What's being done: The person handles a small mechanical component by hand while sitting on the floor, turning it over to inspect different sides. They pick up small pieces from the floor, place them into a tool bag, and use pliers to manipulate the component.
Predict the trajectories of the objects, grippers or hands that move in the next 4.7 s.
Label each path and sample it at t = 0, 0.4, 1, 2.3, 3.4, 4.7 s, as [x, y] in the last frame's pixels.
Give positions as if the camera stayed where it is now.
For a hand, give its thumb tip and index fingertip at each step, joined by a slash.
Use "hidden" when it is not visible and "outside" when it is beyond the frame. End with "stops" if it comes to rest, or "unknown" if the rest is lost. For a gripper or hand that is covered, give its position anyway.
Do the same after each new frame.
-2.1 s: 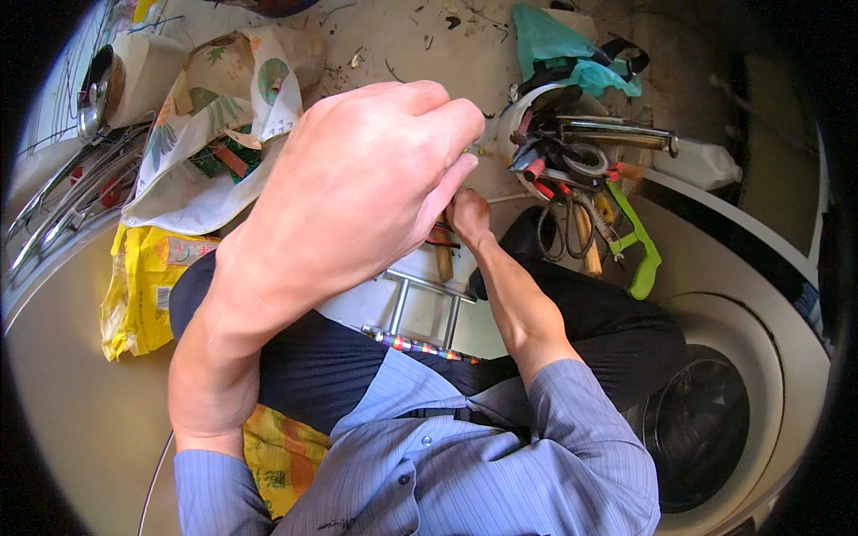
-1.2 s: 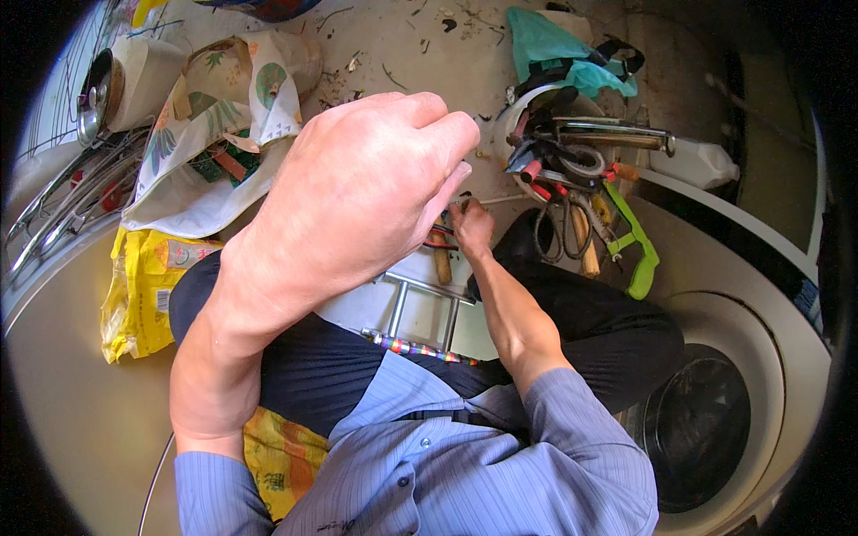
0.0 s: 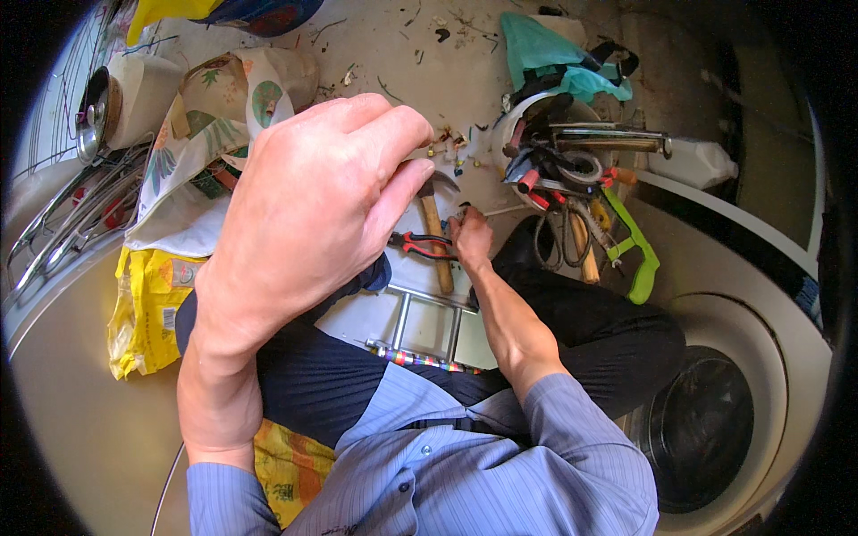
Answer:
left hand: [414, 166]/[416, 139] [415, 165]/[417, 139] [410, 176]/[420, 146] [388, 188]/[394, 158] [367, 193]/[370, 163] [424, 188]/[422, 162]
right hand: [456, 217]/[465, 214] [454, 216]/[458, 212] [448, 220]/[461, 219] [456, 224]/[455, 220] [456, 219]/[460, 221] [592, 175]/[593, 176]

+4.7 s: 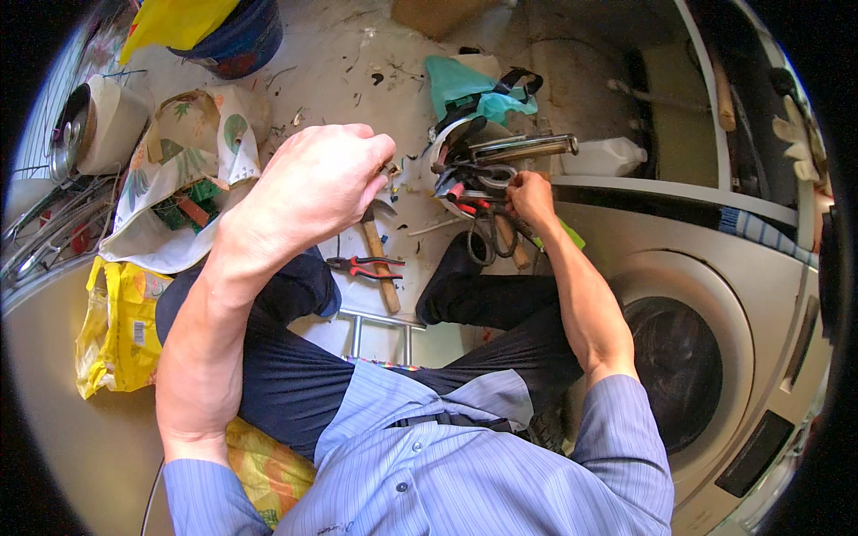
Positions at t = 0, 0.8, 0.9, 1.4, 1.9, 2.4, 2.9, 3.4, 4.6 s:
small black and brass metal component: hidden hidden hidden hidden hidden [331, 198] [416, 182] [429, 216] [439, 239]
left hand: [374, 180]/[373, 160] [355, 165]/[352, 143] [356, 160]/[352, 140] [322, 166]/[319, 142] [287, 148]/[283, 119] [281, 140]/[274, 122] [360, 203]/[364, 177] [355, 140]/[354, 134] [428, 228]/[432, 228]
right hand: [511, 185]/[512, 186] [475, 209]/[473, 201] [459, 218]/[454, 211] [370, 196]/[370, 191] [342, 202]/[347, 192] [330, 206]/[331, 202] [417, 196]/[405, 194] [430, 226]/[427, 231] [451, 233]/[431, 258]

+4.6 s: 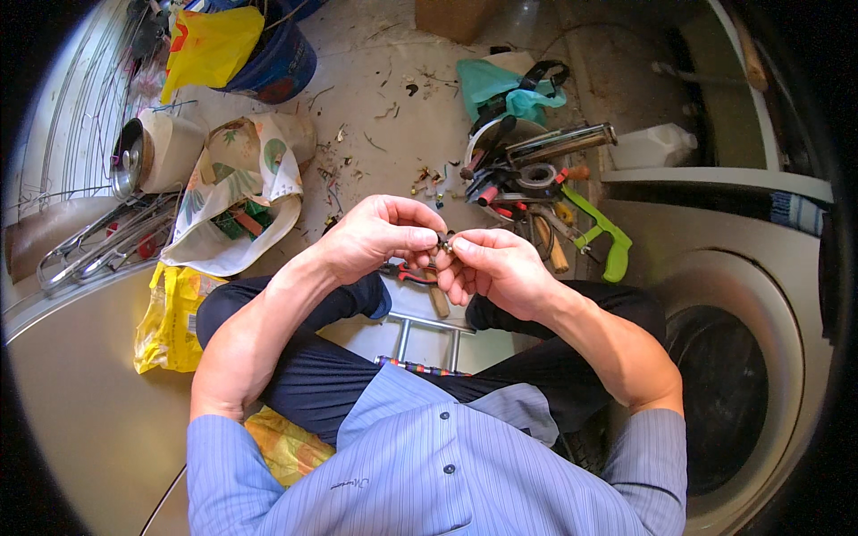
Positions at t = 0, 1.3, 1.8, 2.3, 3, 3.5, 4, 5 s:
left hand: [433, 234]/[442, 234] [436, 251]/[446, 243] [439, 261]/[446, 251] [439, 271]/[447, 250] [436, 263]/[440, 246] [435, 267]/[438, 252] [435, 261]/[443, 253] [433, 252]/[439, 247]
right hand: [458, 238]/[439, 263] [458, 243]/[449, 265] [455, 255]/[448, 274] [453, 254]/[448, 271] [455, 259]/[448, 255] [452, 267]/[452, 257] [454, 268]/[456, 254] [452, 253]/[451, 253]

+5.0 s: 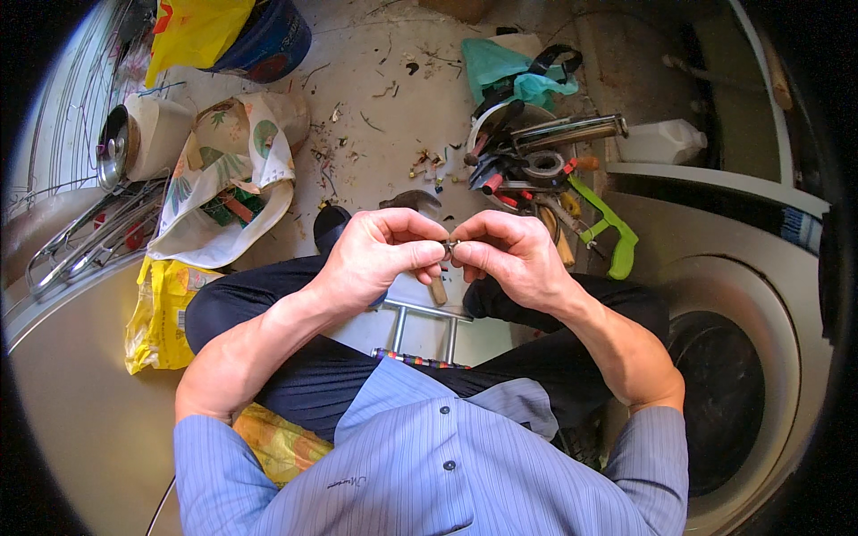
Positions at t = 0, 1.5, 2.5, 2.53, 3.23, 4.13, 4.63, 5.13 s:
small black and brass metal component: [449, 247] [449, 237] [450, 234] [450, 234] [448, 239] [449, 248] [450, 243] [461, 231]
left hand: [439, 249]/[445, 242] [436, 228]/[445, 236] [440, 229]/[448, 234] [440, 228]/[448, 234] [433, 226]/[453, 241] [439, 237]/[458, 251] [436, 230]/[454, 255] [449, 235]/[463, 241]
right hand: [460, 250]/[457, 249] [466, 247]/[467, 224] [464, 237]/[468, 232] [465, 237]/[468, 231] [460, 245]/[459, 233] [458, 260]/[457, 241] [453, 257]/[455, 240] [469, 237]/[472, 226]

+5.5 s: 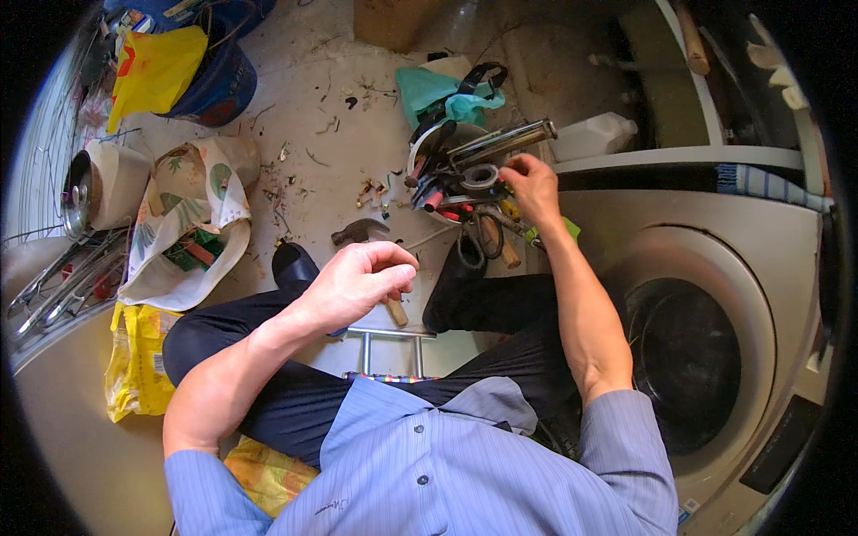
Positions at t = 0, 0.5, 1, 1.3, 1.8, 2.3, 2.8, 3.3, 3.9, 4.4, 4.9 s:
left hand: [411, 270]/[417, 274] [407, 291]/[410, 285] [410, 297]/[409, 289] [410, 304]/[409, 295] [405, 296]/[408, 290] [393, 242]/[397, 243] [388, 237]/[402, 249] [386, 242]/[396, 251] [393, 257]/[394, 253] [385, 252]/[392, 240] [389, 247]/[395, 238]
right hand: [503, 170]/[507, 168] [495, 183]/[497, 182] [497, 180]/[497, 180] [496, 180]/[499, 180] [463, 179]/[467, 174] [410, 227]/[395, 229] [412, 247]/[401, 233] [406, 249]/[397, 234] [407, 251]/[396, 237] [403, 253]/[391, 247] [399, 258]/[397, 251]

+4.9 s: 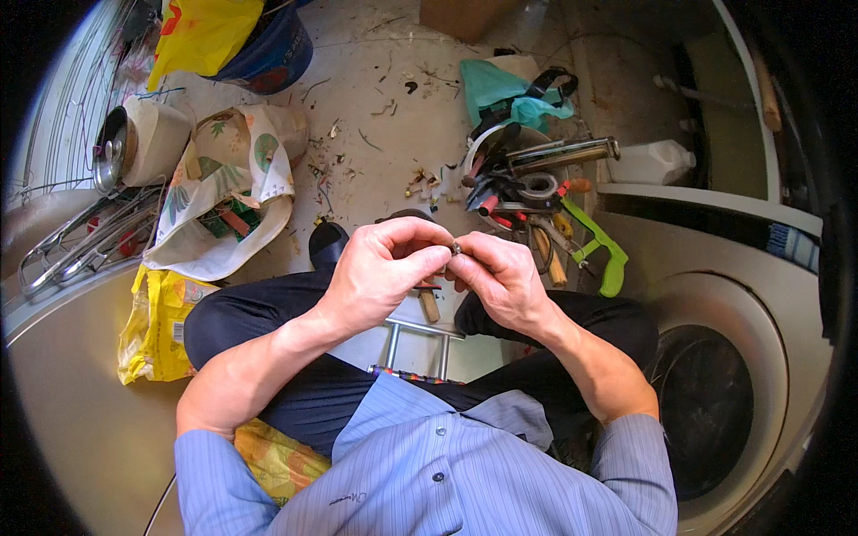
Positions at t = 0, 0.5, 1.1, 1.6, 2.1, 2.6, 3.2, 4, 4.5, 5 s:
left hand: [444, 253]/[451, 243] [441, 253]/[448, 240] [439, 252]/[450, 239] [437, 251]/[450, 242] [437, 243]/[450, 245] [442, 246]/[456, 255] [435, 237]/[455, 260] [436, 236]/[451, 263] [434, 243]/[452, 267] [386, 228]/[386, 227]
right hand: [451, 264]/[450, 256] [458, 260]/[464, 246] [461, 258]/[465, 247] [458, 260]/[463, 250] [456, 261]/[463, 246] [455, 258]/[459, 244] [465, 254]/[459, 247] [460, 258]/[458, 248] [461, 259]/[455, 251] [502, 225]/[504, 212]

